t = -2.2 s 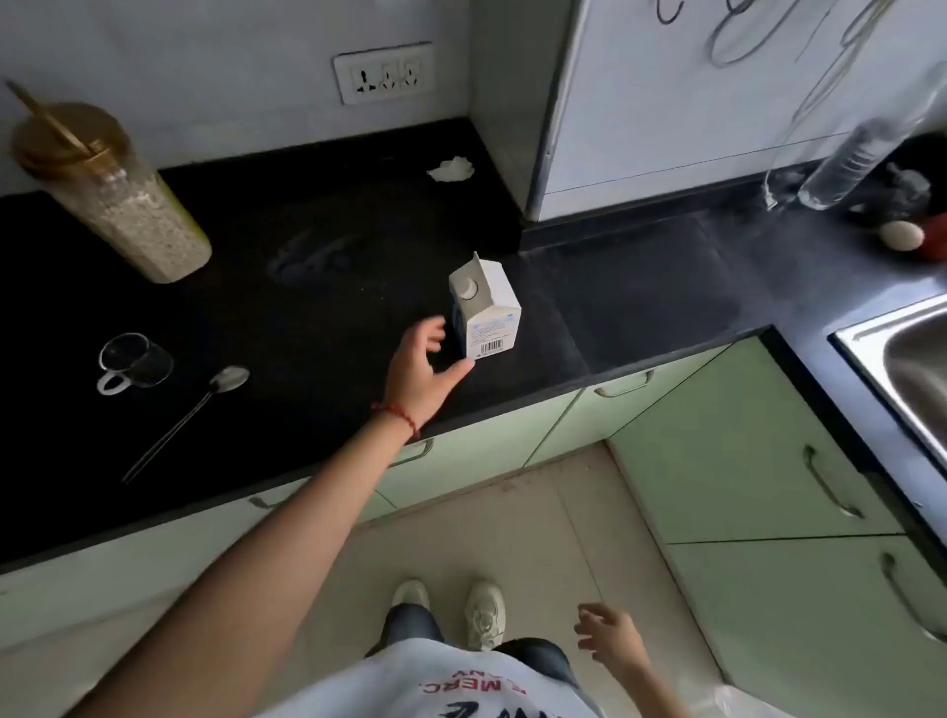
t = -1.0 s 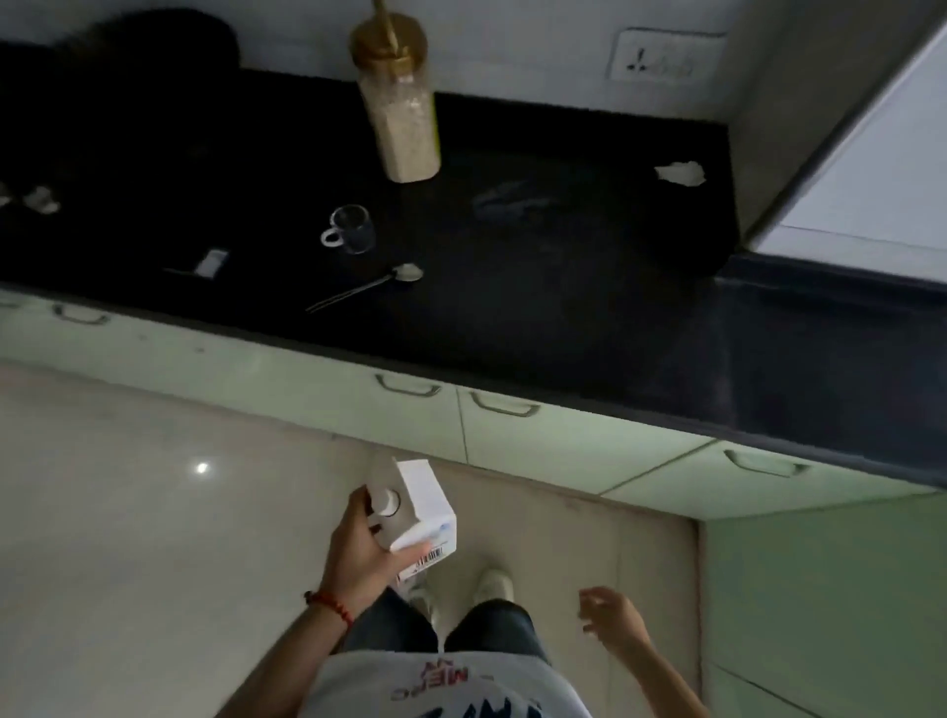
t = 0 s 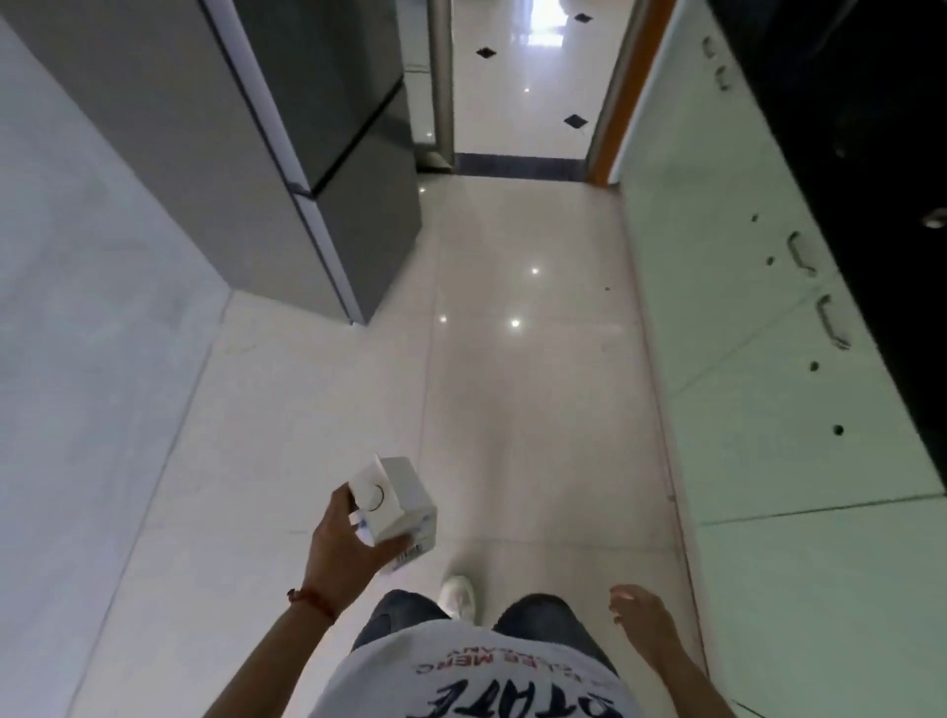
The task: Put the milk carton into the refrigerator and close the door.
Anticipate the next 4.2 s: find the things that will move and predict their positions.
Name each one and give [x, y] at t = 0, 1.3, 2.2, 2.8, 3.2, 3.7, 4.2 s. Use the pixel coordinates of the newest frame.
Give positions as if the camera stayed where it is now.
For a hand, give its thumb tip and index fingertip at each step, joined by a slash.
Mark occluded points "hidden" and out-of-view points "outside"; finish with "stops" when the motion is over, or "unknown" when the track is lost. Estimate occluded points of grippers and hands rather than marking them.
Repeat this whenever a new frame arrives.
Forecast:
white milk carton: [394, 511] [150, 196] [111, 6] outside outside outside outside
grey upper refrigerator door: [318, 81] [318, 81] outside outside outside outside outside
left hand: [419, 535]/[375, 482] [171, 206]/[128, 196] [151, 30]/[101, 2] [159, 10]/outside outside outside outside
right hand: [615, 604]/[606, 603] [317, 185]/[319, 191] outside outside outside outside outside

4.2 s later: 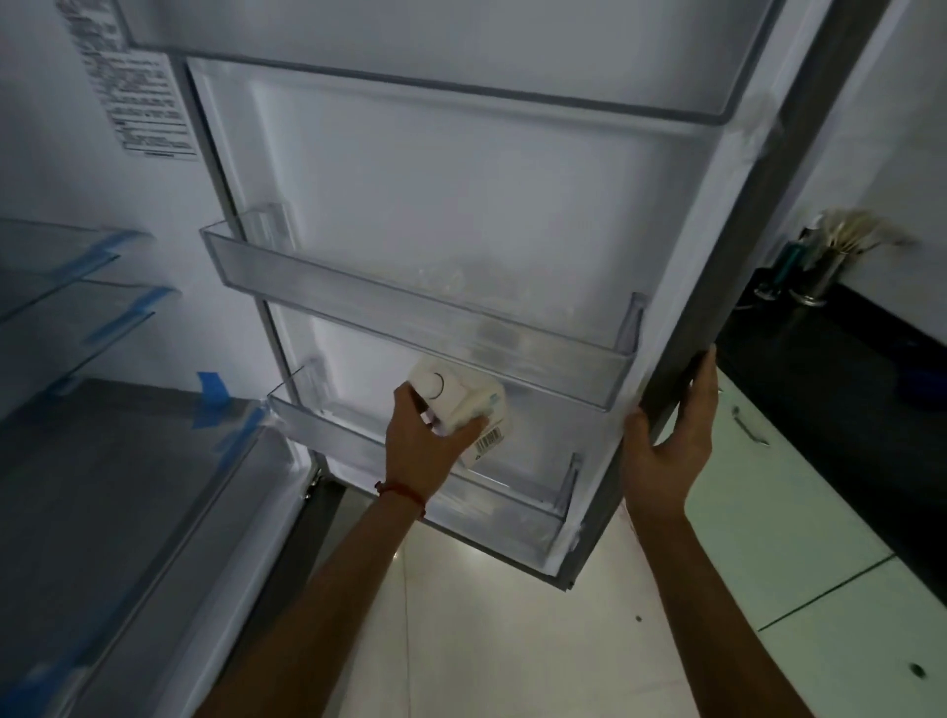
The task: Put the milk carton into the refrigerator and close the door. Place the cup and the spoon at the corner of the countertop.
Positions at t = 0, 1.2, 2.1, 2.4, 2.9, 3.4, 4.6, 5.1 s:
white milk carton: [460, 409] [444, 452] [444, 452] [444, 452] hidden hidden hidden hidden
grey upper refrigerator door: [481, 259] [482, 270] [322, 432] [100, 469] outside outside stops
left hand: [482, 425]/[443, 387] [507, 513]/[508, 503] outside/[99, 676] outside outside outside outside outside
right hand: [640, 408]/[706, 355] [615, 438]/[691, 389] outside outside/[146, 707] outside outside unknown

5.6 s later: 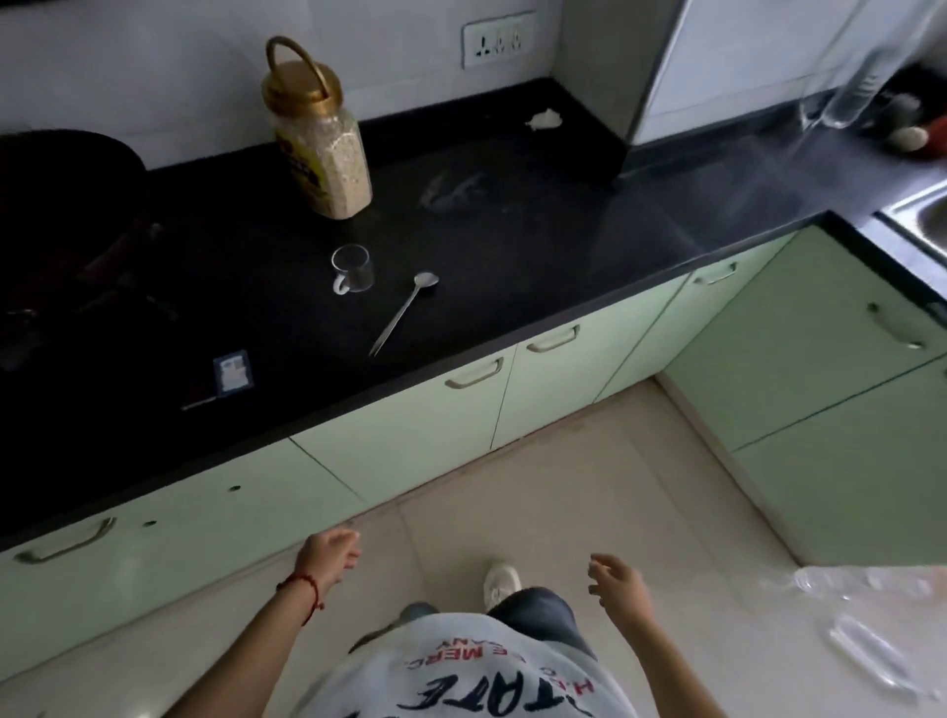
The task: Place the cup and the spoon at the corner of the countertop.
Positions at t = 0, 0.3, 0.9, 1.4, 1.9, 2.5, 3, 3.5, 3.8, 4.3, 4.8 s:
small glass cup: [352, 269] [352, 269] [352, 269] [352, 262] [328, 293] [370, 696] outside outside outside hidden hidden
long metal spoon: [404, 311] [404, 311] [404, 311] [401, 314] [408, 305] [374, 472] [221, 679] outside outside outside outside
left hand: [356, 535]/[361, 537] [351, 509]/[360, 513] [324, 302]/[323, 295] [345, 281]/[341, 285] [327, 316]/[326, 323] [397, 702]/[399, 696] outside outside outside outside unknown
right hand: [591, 568]/[588, 561] [549, 420]/[543, 418] [435, 276]/[423, 257] [423, 280]/[413, 278] [452, 287]/[442, 291] [402, 425]/[401, 432] [241, 609]/[243, 621] outside outside outside outside

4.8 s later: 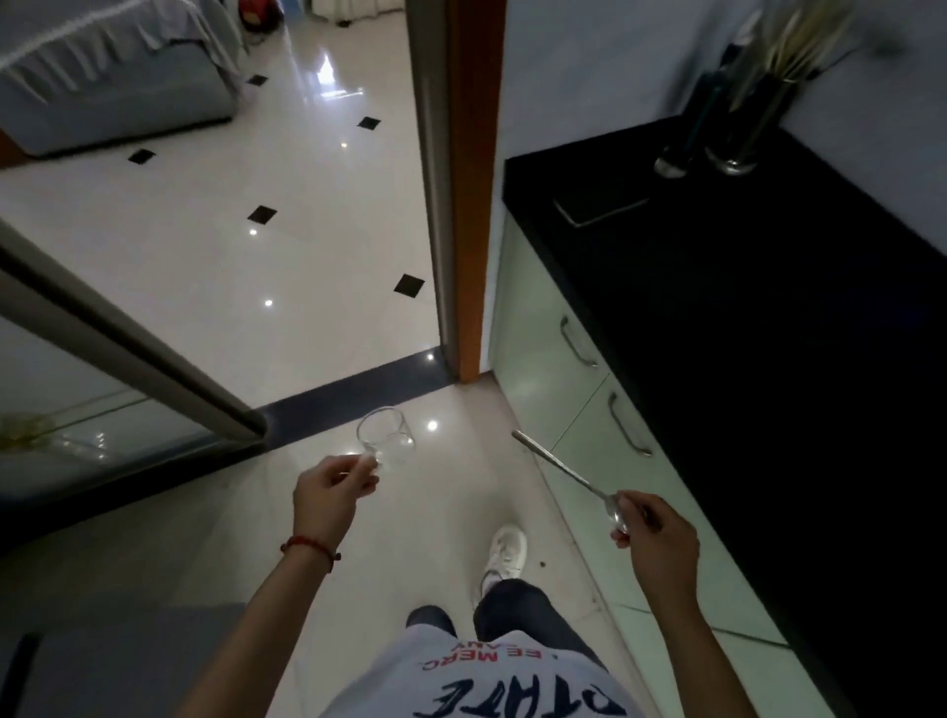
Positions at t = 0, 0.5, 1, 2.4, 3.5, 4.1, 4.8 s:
small glass cup: [386, 437] [555, 274] [656, 183] [779, 177] stops
long metal spoon: [570, 474] [663, 306] [716, 260] [788, 272] [840, 40] [796, 67] [798, 68]
left hand: [371, 457]/[372, 456] [529, 297]/[533, 299] [622, 203]/[628, 199] [763, 186]/[751, 193] [699, 222]/[713, 209] [688, 236]/[686, 237] [690, 230]/[705, 215]
right hand: [622, 502]/[613, 498] [703, 340]/[698, 332] [730, 295]/[730, 288] [796, 304]/[800, 296] [887, 27]/[877, 33] [815, 63]/[808, 66] [796, 243]/[815, 250]

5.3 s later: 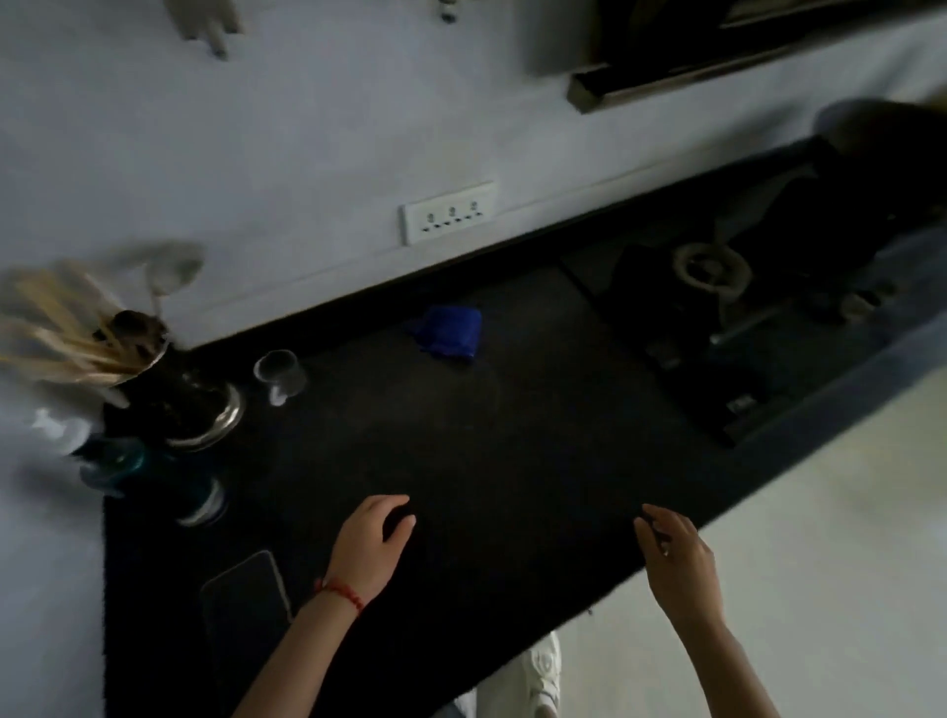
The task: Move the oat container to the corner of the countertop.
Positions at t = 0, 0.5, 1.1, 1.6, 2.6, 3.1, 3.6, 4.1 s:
left hand: [411, 511]/[407, 487] [709, 604]/[705, 585] [908, 707]/[888, 695] outside outside outside outside outside
right hand: [636, 520]/[641, 505] outside outside outside outside outside outside outside

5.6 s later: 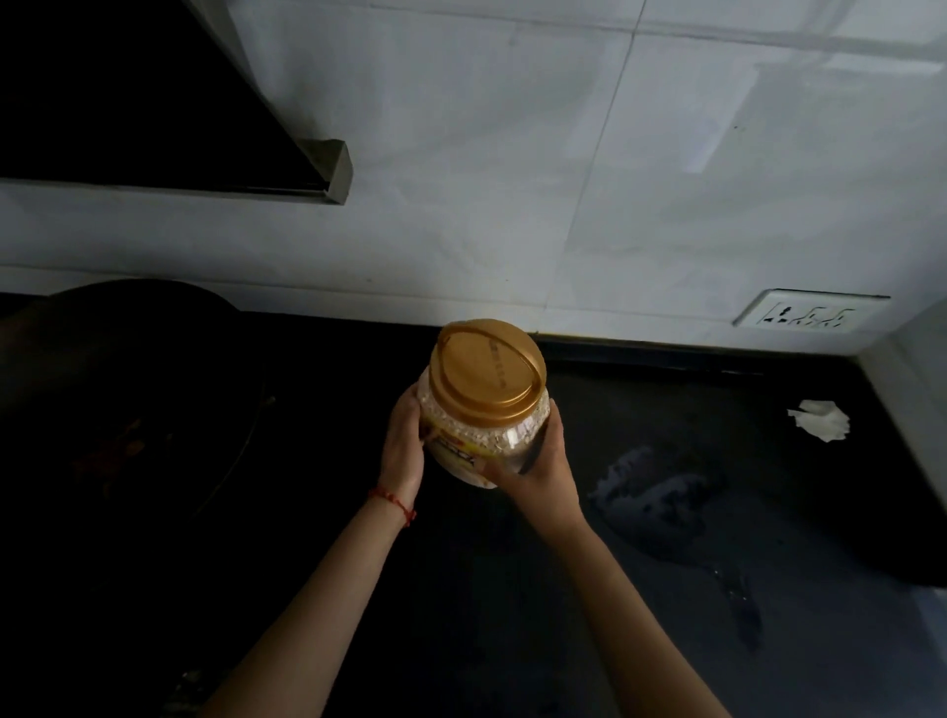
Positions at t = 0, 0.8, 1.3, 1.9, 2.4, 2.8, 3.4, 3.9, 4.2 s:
oat container with gold lid: [482, 407] [482, 429] [478, 549] outside outside hidden hidden hidden hidden
left hand: [418, 387]/[430, 366] [458, 492]/[450, 398] [470, 572]/[451, 513] outside unknown
right hand: [468, 459]/[540, 387] [478, 493]/[526, 399] [499, 557]/[510, 490] outside unknown

